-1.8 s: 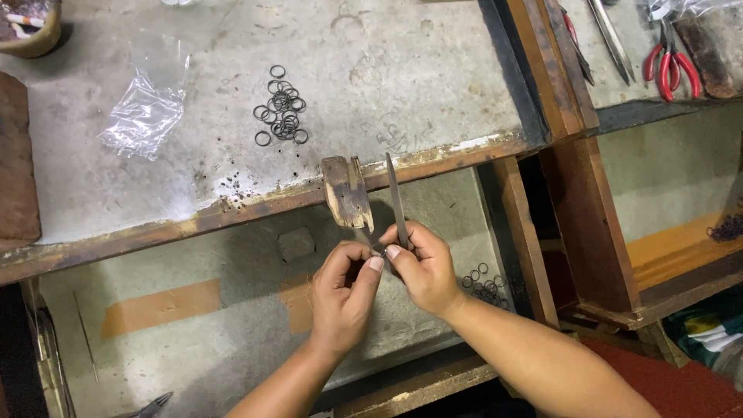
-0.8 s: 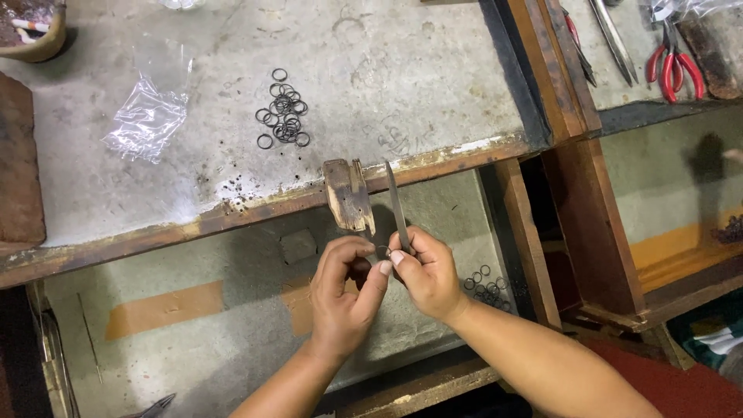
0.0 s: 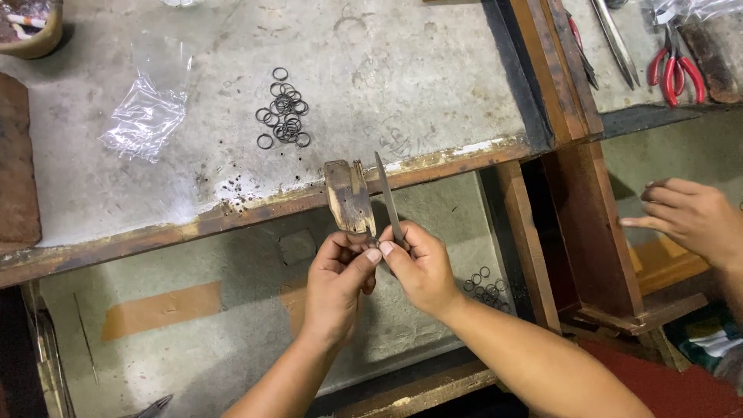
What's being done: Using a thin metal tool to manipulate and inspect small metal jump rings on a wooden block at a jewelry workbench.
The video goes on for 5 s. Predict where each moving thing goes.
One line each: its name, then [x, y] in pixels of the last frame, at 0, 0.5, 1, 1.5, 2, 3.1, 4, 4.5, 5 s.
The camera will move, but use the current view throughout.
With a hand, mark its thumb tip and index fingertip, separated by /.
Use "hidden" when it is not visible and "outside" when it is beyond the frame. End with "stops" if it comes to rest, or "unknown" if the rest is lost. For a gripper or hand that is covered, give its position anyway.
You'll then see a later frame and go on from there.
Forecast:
flat metal file: [389, 203] [391, 199] [393, 197] [391, 195] [377, 215] [380, 234] [382, 238] [379, 235] [373, 223]
left hand: [377, 253]/[366, 244] [375, 248]/[361, 244] [377, 250]/[366, 238] [373, 243]/[359, 229] [374, 242]/[359, 231] [371, 242]/[356, 231] [374, 240]/[357, 225] [370, 242]/[355, 230] [374, 240]/[358, 223]
right hand: [383, 245]/[380, 250] [380, 240]/[375, 240] [383, 237]/[377, 239] [377, 233]/[374, 234] [399, 253]/[384, 225] [402, 286]/[397, 254] [407, 286]/[395, 254] [400, 284]/[393, 250] [399, 275]/[388, 243]

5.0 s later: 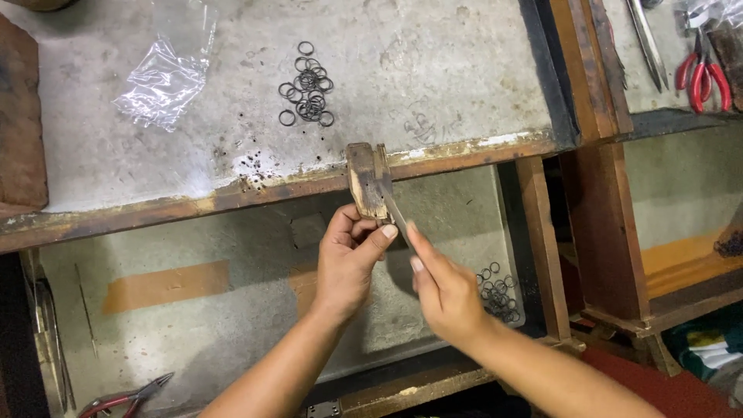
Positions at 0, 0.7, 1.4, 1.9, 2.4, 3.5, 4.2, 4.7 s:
flat metal file: [395, 211] [423, 207] [434, 213] [426, 208] [422, 198] [429, 200] [420, 201] [418, 197]
small dark metal ring: [388, 223] [401, 244] [406, 238] [401, 234] [399, 228] [404, 241] [395, 231] [396, 228]
left hand: [395, 228]/[378, 211] [405, 253]/[399, 234] [398, 244]/[399, 237] [394, 242]/[396, 237] [395, 236]/[396, 232] [402, 251]/[400, 247] [389, 236]/[399, 239] [391, 233]/[402, 244]
right hand: [418, 266]/[410, 232] [415, 243]/[402, 233] [416, 237]/[412, 239] [414, 226]/[406, 226] [413, 219]/[406, 218] [415, 235]/[407, 231] [406, 226]/[398, 230] [402, 224]/[396, 231]

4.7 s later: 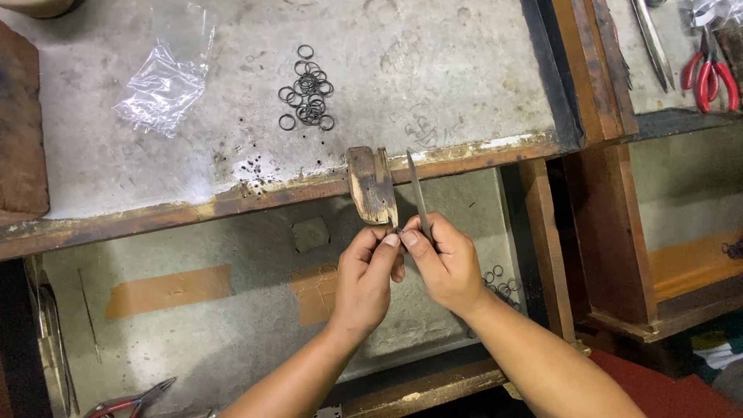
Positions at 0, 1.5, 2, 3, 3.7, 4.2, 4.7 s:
flat metal file: [419, 201] [419, 196] [412, 212] [399, 230] [417, 242] [425, 252] [420, 256]
left hand: [392, 237]/[403, 248] [391, 235]/[405, 252] [391, 234]/[399, 242] [384, 245]/[387, 240] stops
right hand: [403, 228]/[397, 236] [410, 223]/[403, 237] [429, 251]/[408, 222] [426, 276]/[415, 246] [440, 286]/[435, 251] [447, 298]/[446, 265] [449, 305]/[445, 274]

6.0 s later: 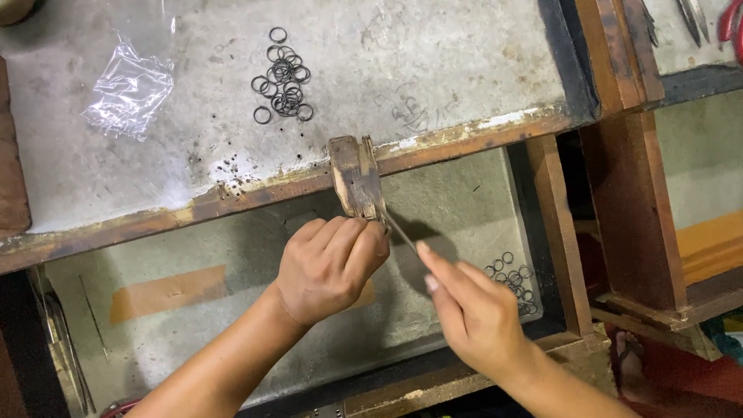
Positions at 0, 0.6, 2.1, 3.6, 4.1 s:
flat metal file: [404, 237] [400, 231] [377, 202] [377, 210] [379, 211]
right hand: [432, 283]/[426, 252] [431, 277]/[415, 252] [408, 248]/[396, 215] [416, 258]/[398, 233] [415, 261]/[405, 229]

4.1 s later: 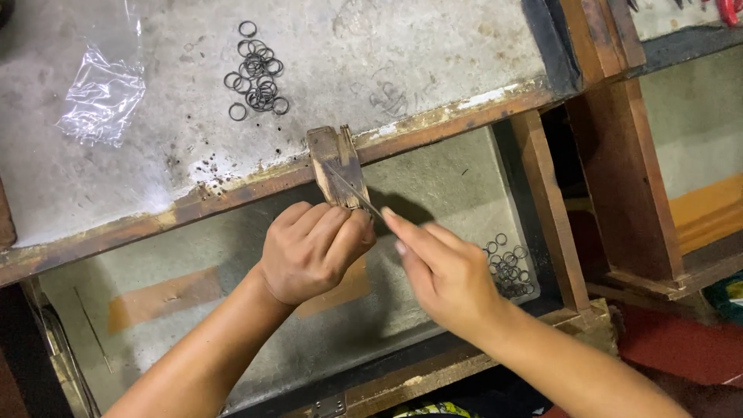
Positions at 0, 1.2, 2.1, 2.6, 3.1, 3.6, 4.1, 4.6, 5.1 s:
flat metal file: [362, 200] [394, 233] [375, 224] [386, 224] [391, 224] [399, 223] [401, 227] [402, 240] [400, 240]
small dark metal ring: hidden [392, 308] [379, 287] [379, 291] [383, 291] [380, 275] stops
left hand: [372, 224]/[354, 227] [390, 329]/[382, 316] [372, 306]/[366, 297] [372, 301]/[369, 292] [381, 306]/[374, 295] [375, 282]/[381, 286] [374, 277]/[378, 270] [372, 277]/[376, 274] [375, 279]/[377, 295]
right hand: [403, 247]/[390, 216] [408, 306]/[396, 309] [398, 285]/[386, 287] [394, 288]/[387, 287] [394, 289]/[392, 291] [392, 280]/[383, 263] [395, 275]/[391, 270] [395, 280]/[390, 269] [396, 281]/[397, 276]

